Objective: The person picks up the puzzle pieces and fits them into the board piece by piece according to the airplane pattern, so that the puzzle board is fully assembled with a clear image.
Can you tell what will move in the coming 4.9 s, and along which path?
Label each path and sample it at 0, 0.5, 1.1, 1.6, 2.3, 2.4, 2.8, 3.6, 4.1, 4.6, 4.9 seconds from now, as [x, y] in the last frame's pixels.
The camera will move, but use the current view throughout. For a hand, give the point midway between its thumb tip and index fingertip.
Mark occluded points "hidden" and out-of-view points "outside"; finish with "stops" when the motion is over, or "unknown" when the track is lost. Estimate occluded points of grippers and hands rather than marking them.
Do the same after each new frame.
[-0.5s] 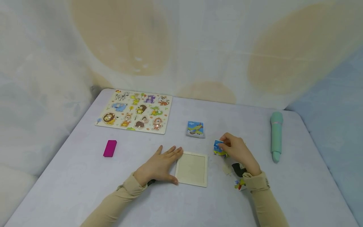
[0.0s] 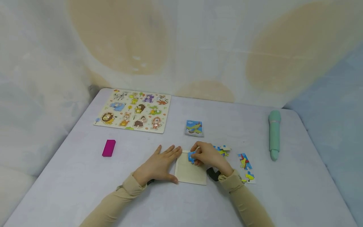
blue sky corner puzzle piece: [192, 157] [183, 159] stops
blue cloud edge puzzle piece: [225, 148] [225, 148] [225, 148] [226, 145] [223, 142] [213, 146] [190, 156] stops
red tail corner puzzle piece: [243, 158] [243, 158] [243, 158] [243, 158] [243, 158] [243, 158] [243, 158] [243, 158] [243, 158] [245, 157] [244, 146]
right hand: [194, 153] [184, 156] [184, 157] [227, 145] [223, 141] [213, 145] [191, 155] [193, 155] [233, 152] [246, 158] [240, 148]

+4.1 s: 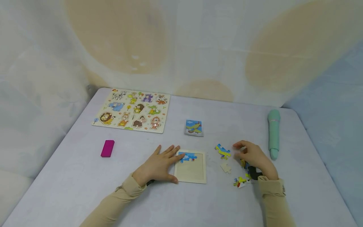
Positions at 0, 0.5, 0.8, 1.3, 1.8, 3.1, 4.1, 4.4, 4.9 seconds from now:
red tail corner puzzle piece: [243, 162] [246, 157] [244, 145] [202, 156] [199, 158] stops
blue and yellow wing puzzle piece: [220, 148] [220, 148] [220, 148] [220, 148] [220, 148] [209, 153] [183, 164] stops
right hand: [233, 152] [245, 158] [239, 148] [202, 154] [199, 156] [208, 152] [186, 161] [202, 150] [223, 154]

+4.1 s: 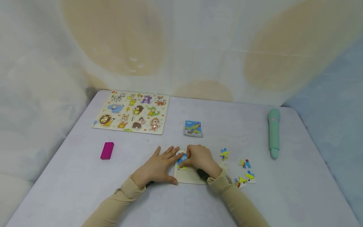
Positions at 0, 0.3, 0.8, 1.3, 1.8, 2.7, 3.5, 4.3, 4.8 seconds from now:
yellow fuselage puzzle piece: [224, 154] [224, 153] [224, 153] [201, 163] [190, 167] stops
blue, red and yellow edge puzzle piece: [246, 164] [246, 164] [246, 164] [246, 164] [246, 164] [246, 164] [246, 164] [243, 156] [206, 163]
right hand: [186, 161] [202, 151] [222, 154] [202, 156] [190, 161] [193, 159] [246, 161] [241, 158] [207, 160]

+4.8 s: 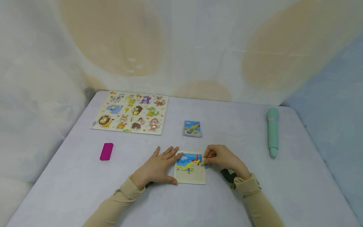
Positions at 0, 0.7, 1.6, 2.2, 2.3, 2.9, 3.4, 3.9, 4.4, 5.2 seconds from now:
blue, red and yellow edge puzzle piece: [205, 163] [198, 167] stops
white and red corner puzzle piece: hidden hidden hidden [229, 168] [227, 167] [218, 161] [204, 161] [181, 173] stops
right hand: [207, 160] [197, 165] [211, 155] [229, 170] [227, 168] [220, 160] [204, 158] [181, 171] [181, 174] [216, 158]

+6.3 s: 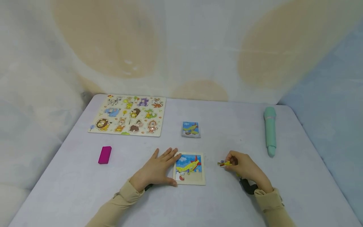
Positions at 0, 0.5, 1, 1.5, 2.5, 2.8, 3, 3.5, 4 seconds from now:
yellow, red and white edge puzzle piece: [225, 163] [190, 171] [188, 175] stops
yellow wingtip corner puzzle piece: [241, 174] [241, 174] [241, 174] [241, 174] [241, 174] [241, 175] [238, 164] [218, 148] [199, 172]
right hand: [225, 165] [192, 168] [188, 175] [190, 175] [237, 165] [237, 172] [235, 165] [215, 151] [199, 164]

